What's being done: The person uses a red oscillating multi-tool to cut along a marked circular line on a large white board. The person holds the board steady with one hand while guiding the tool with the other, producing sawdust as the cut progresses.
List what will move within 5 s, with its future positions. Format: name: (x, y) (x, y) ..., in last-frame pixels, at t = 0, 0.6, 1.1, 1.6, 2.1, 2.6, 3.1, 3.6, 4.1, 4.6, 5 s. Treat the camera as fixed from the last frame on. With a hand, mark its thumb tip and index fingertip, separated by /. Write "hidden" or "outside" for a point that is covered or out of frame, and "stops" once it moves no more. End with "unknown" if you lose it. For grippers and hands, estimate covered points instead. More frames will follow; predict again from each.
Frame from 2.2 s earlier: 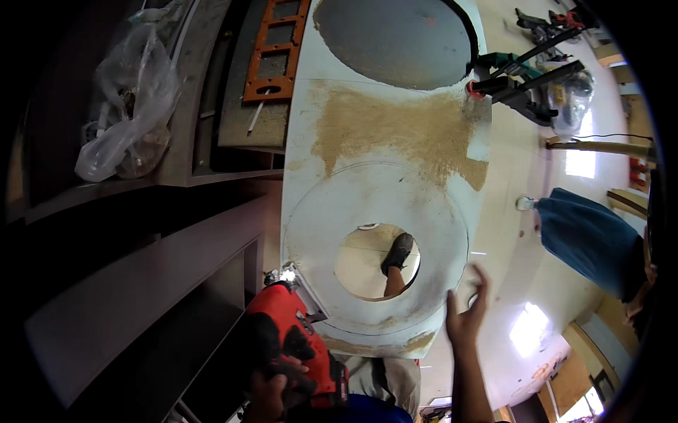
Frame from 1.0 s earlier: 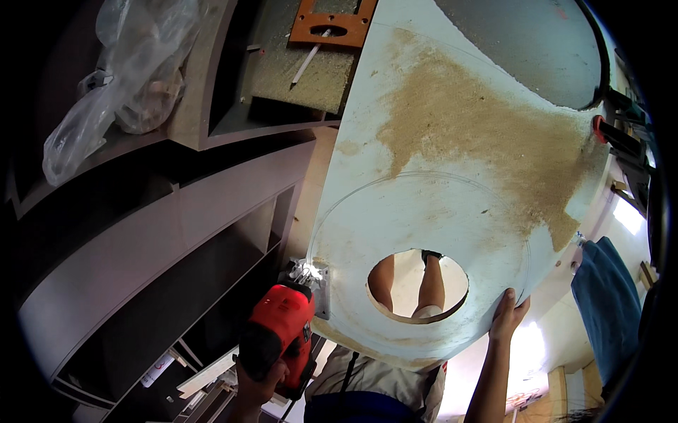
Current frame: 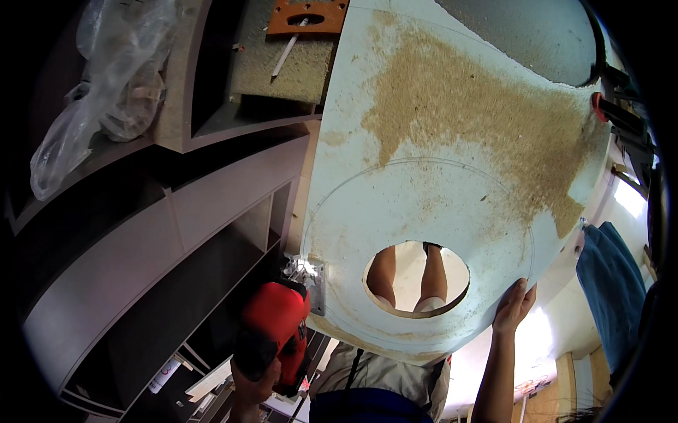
red and black jigsaw power tool: (274, 319) (270, 316) (268, 316) (267, 314) (267, 315) (268, 313) (269, 314) (269, 306) stops
left hand: (274, 359)/(269, 351) (267, 358)/(260, 352) (265, 355)/(260, 352) (265, 353)/(264, 358) (268, 352)/(263, 349) (267, 352)/(260, 343) (268, 353)/(262, 347) (268, 340)/(262, 336) unknown
right hand: (522, 282)/(520, 265) (511, 279)/(517, 266) (511, 277)/(517, 262) (507, 276)/(515, 261) (510, 277)/(515, 263) (512, 278)/(518, 261) (513, 278)/(517, 263) (490, 280)/(504, 275) (474, 273)/(489, 257) (469, 272)/(482, 259) (504, 272)/(510, 258)

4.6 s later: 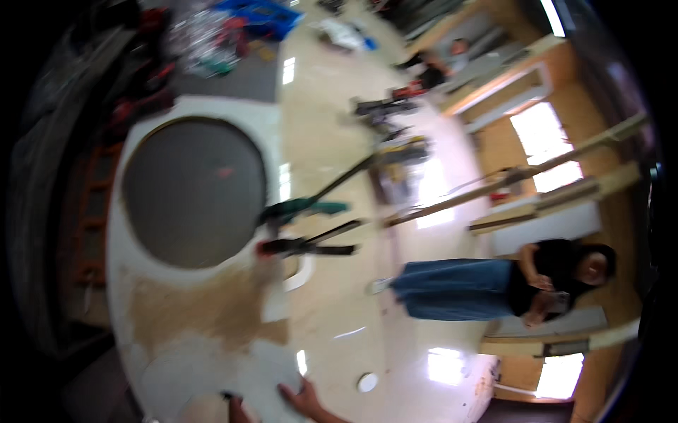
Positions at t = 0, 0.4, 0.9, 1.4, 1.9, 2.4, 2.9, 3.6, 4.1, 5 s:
right hand: (276, 386)/(284, 374) (301, 373)/(303, 361) (301, 371)/(302, 361) (299, 367)/(301, 356) (301, 367)/(302, 357) stops

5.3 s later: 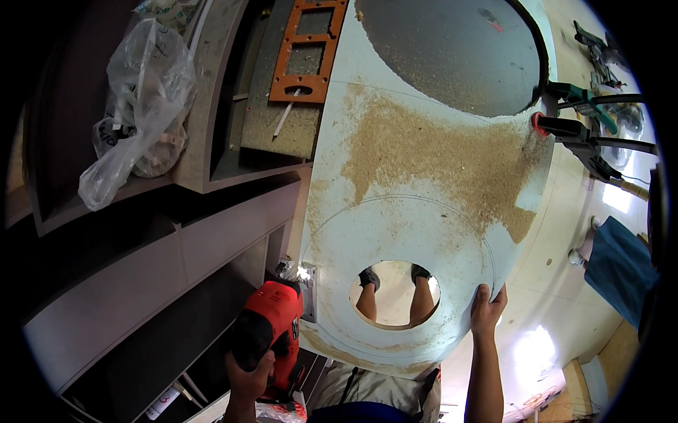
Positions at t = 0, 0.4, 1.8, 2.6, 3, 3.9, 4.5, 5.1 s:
red and black jigsaw power tool: (270, 317) (269, 314) (266, 309) (265, 307) (264, 306) (264, 302) stops
left hand: (271, 353)/(264, 353) (269, 350)/(264, 356) (265, 348)/(258, 348) (263, 348)/(249, 332) (257, 344)/(249, 337) (261, 346)/(246, 333) (260, 344)/(244, 334) (260, 343)/(242, 328)

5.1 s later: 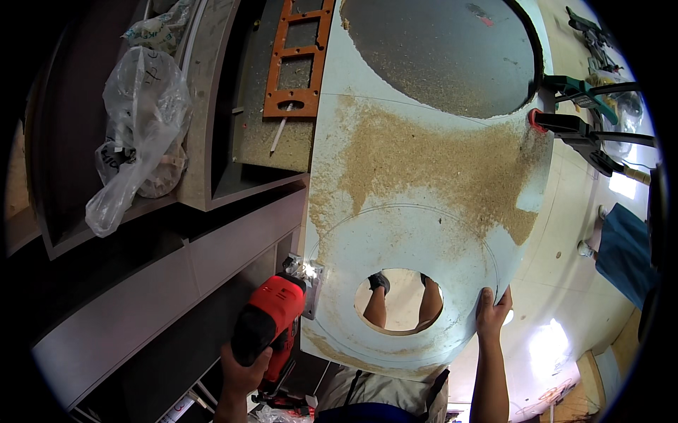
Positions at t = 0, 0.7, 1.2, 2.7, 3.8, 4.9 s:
red and black jigsaw power tool: (272, 309) (272, 308) (271, 306) (271, 299) (272, 295) (272, 292)

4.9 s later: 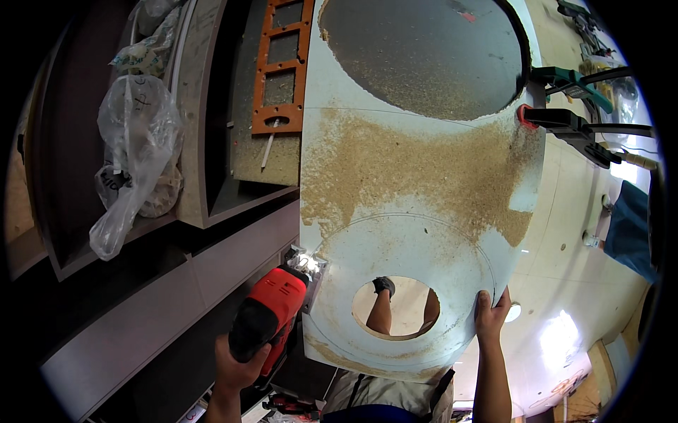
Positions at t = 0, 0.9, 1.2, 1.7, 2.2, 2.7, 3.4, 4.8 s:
red and black jigsaw power tool: (272, 301) (273, 299) (273, 298) (273, 298) (273, 293) (273, 290) (274, 287) (278, 281)
left hand: (268, 347)/(264, 338) (268, 345)/(263, 336) (269, 344)/(264, 335) (267, 345)/(262, 336) (266, 340)/(262, 329) (267, 338)/(259, 327) (268, 336)/(261, 323) (269, 332)/(264, 318)

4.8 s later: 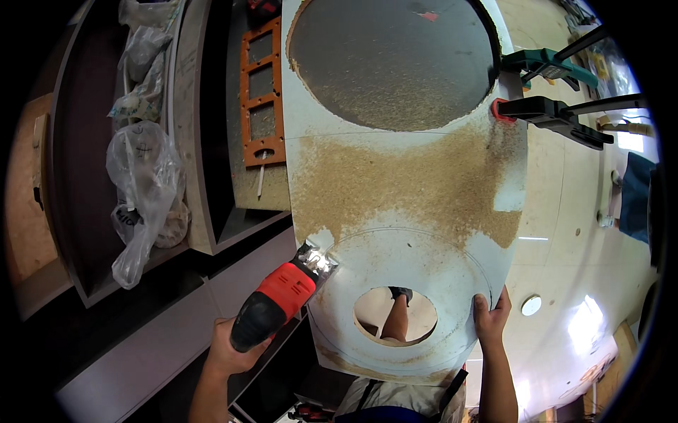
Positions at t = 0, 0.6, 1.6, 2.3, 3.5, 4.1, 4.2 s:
red and black jigsaw power tool: (279, 296) (278, 293) (281, 287) (266, 280) (281, 283) stops
left hand: (273, 341)/(268, 329) (265, 339)/(262, 326) (267, 334)/(263, 319) (242, 320)/(221, 298) (270, 335)/(258, 310) (259, 327)/(260, 314) (260, 326)/(261, 315)
right hand: (478, 295)/(485, 279) (476, 295)/(483, 279) (473, 294)/(480, 284) (458, 299)/(474, 281) stops

